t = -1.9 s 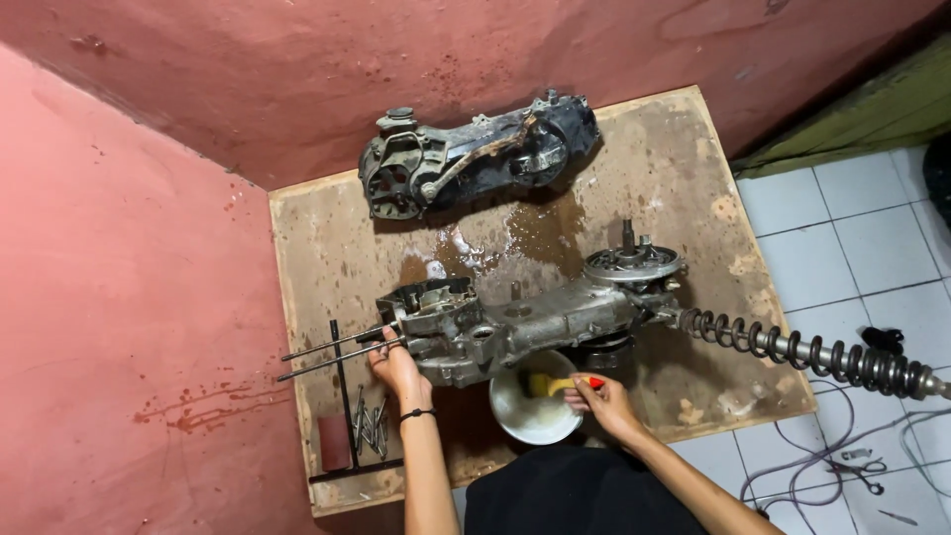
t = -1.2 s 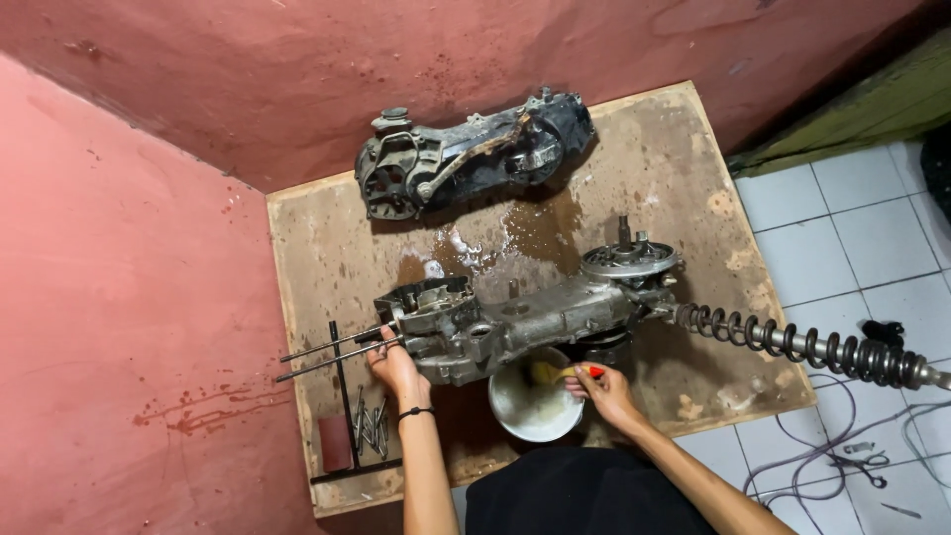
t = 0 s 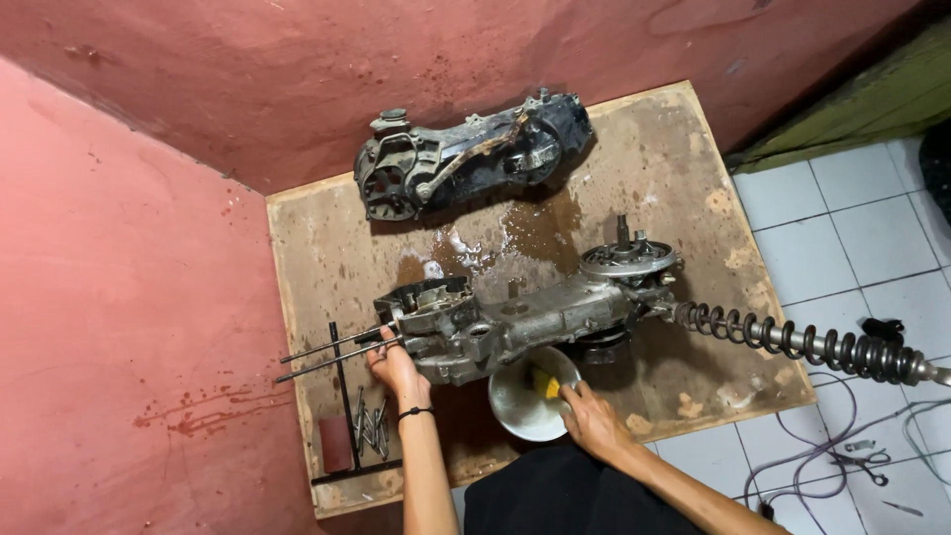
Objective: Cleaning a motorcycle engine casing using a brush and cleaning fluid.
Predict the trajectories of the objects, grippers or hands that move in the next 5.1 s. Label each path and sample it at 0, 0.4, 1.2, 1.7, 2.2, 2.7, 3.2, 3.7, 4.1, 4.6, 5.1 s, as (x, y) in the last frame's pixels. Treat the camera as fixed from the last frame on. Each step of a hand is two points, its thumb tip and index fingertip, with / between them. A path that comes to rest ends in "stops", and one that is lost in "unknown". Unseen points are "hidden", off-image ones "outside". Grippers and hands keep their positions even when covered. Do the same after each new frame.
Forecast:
yellow paintbrush with red tip: (553, 389) (552, 384) (557, 370) (552, 394) (639, 322) (680, 228) (640, 233) (577, 231) (576, 241) (539, 258) (480, 257)
right hand: (567, 414)/(561, 390) (560, 396)/(558, 377) (573, 385)/(567, 367) (571, 406)/(563, 392) (664, 320)/(655, 313) (702, 220)/(701, 220) (639, 226)/(649, 223) (574, 230)/(583, 224) (574, 243)/(578, 232) (538, 257)/(542, 250) (469, 259)/(482, 258)

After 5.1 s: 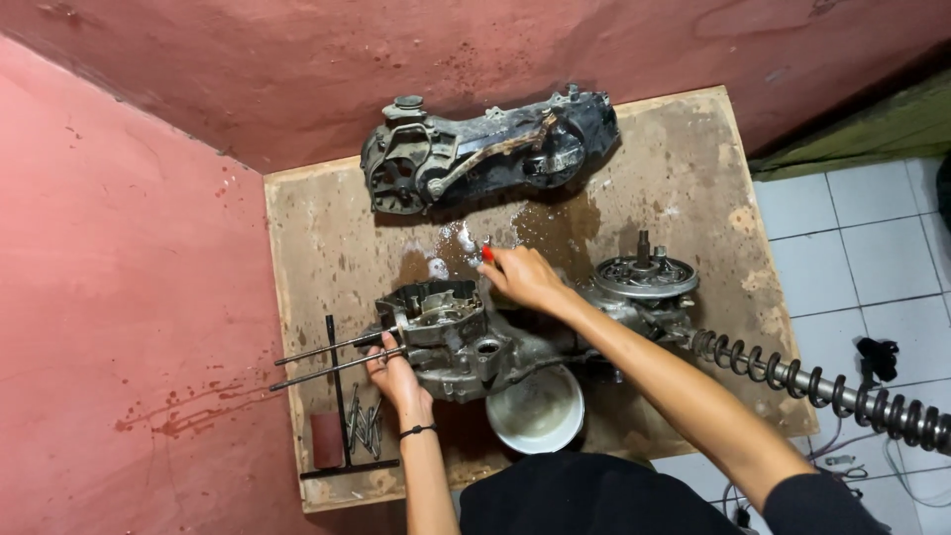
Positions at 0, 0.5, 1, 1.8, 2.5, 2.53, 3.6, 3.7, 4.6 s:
yellow paintbrush with red tip: (492, 265) (529, 278) (540, 262) (520, 271) (453, 270) (454, 277) (451, 269) (444, 262) (409, 254)
right hand: (481, 266)/(494, 265) (536, 251)/(542, 265) (537, 232)/(545, 240) (503, 256)/(526, 264) (447, 255)/(457, 254) (447, 263)/(457, 262) (447, 265)/(454, 261) (442, 263)/(446, 258) (415, 263)/(406, 249)

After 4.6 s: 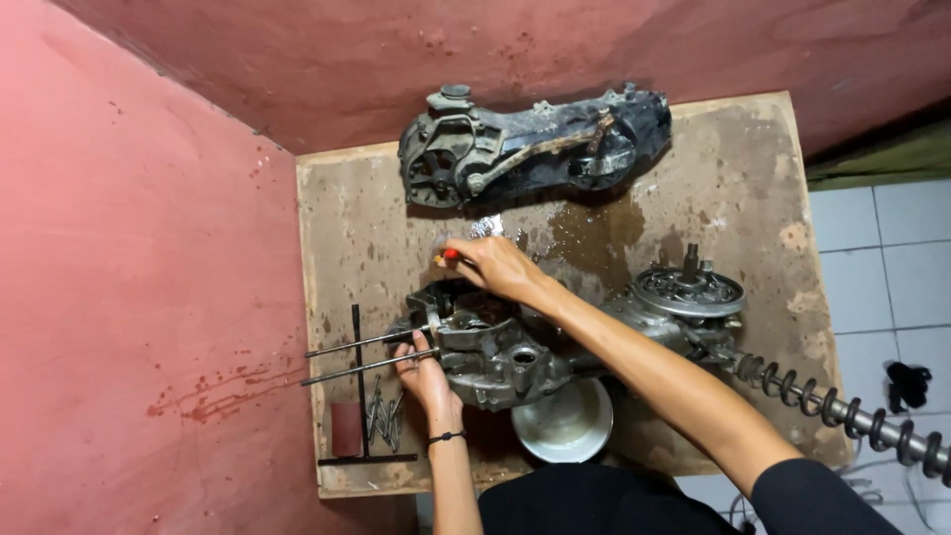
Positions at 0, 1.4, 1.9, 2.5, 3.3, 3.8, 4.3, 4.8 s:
yellow paintbrush with red tip: (446, 260) (429, 273) (443, 267) (473, 287) (479, 294) (443, 310) (484, 270) (470, 311)
right hand: (451, 270)/(442, 255) (436, 236)/(435, 239) (459, 231)/(458, 235) (475, 253)/(480, 256) (470, 278)/(474, 272) (437, 306)/(443, 295) (465, 254)/(476, 245) (466, 301)/(469, 295)

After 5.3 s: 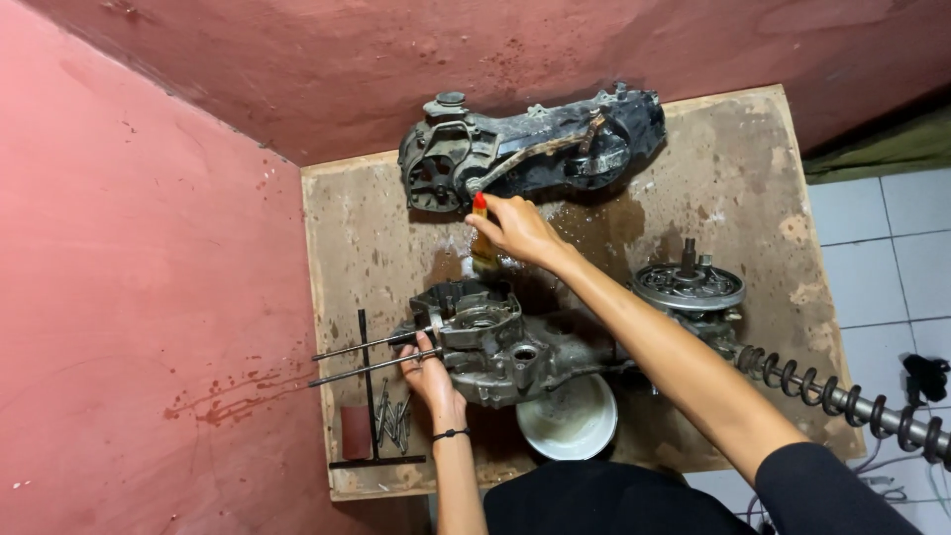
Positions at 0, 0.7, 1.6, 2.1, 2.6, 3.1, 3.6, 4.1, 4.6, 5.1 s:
yellow paintbrush with red tip: (481, 238) (458, 274) (434, 274) (420, 284) (468, 287) (521, 317) (688, 366) (591, 420) (593, 424) (561, 430)
left hand: (417, 336)/(416, 341) (418, 336)/(418, 340) (418, 337)/(417, 340) (419, 336)/(418, 340) (416, 353)/(383, 360) (421, 328)/(396, 304) (514, 344)/(497, 296) (410, 285)/(456, 265) (505, 353)/(491, 320) (499, 375)/(456, 340)
right hand: (467, 222)/(479, 217) (457, 274)/(463, 264) (439, 260)/(443, 255) (412, 282)/(418, 269) (466, 258)/(477, 261) (541, 316)/(533, 307) (700, 374)/(693, 361) (595, 437)/(584, 416) (605, 443)/(589, 425) (567, 435)/(559, 420)

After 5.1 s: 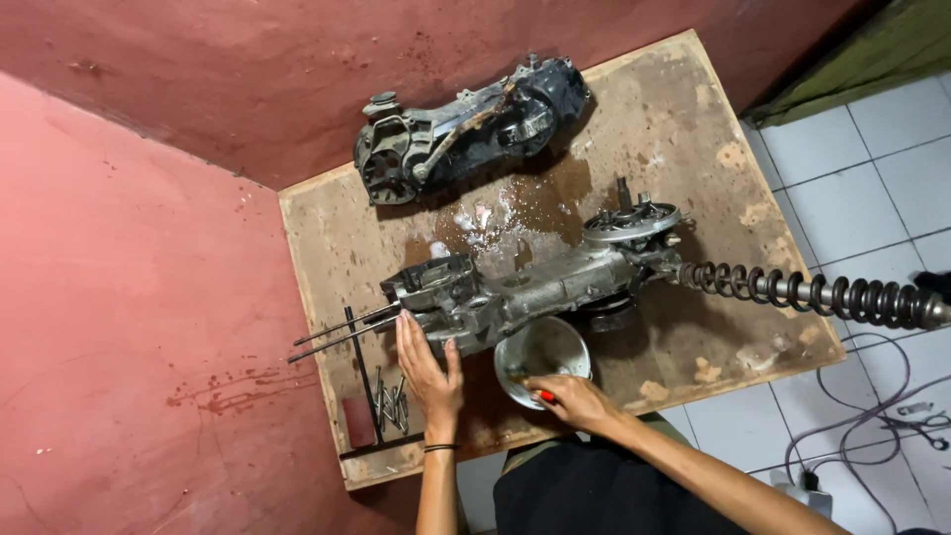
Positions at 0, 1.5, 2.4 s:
yellow paintbrush with red tip: (535, 389) (437, 255) (446, 253)
left hand: (451, 338)/(407, 313) (401, 313)/(376, 299) (391, 315)/(377, 300)
right hand: (541, 393)/(532, 380) (449, 234)/(449, 234) (450, 250)/(446, 248)

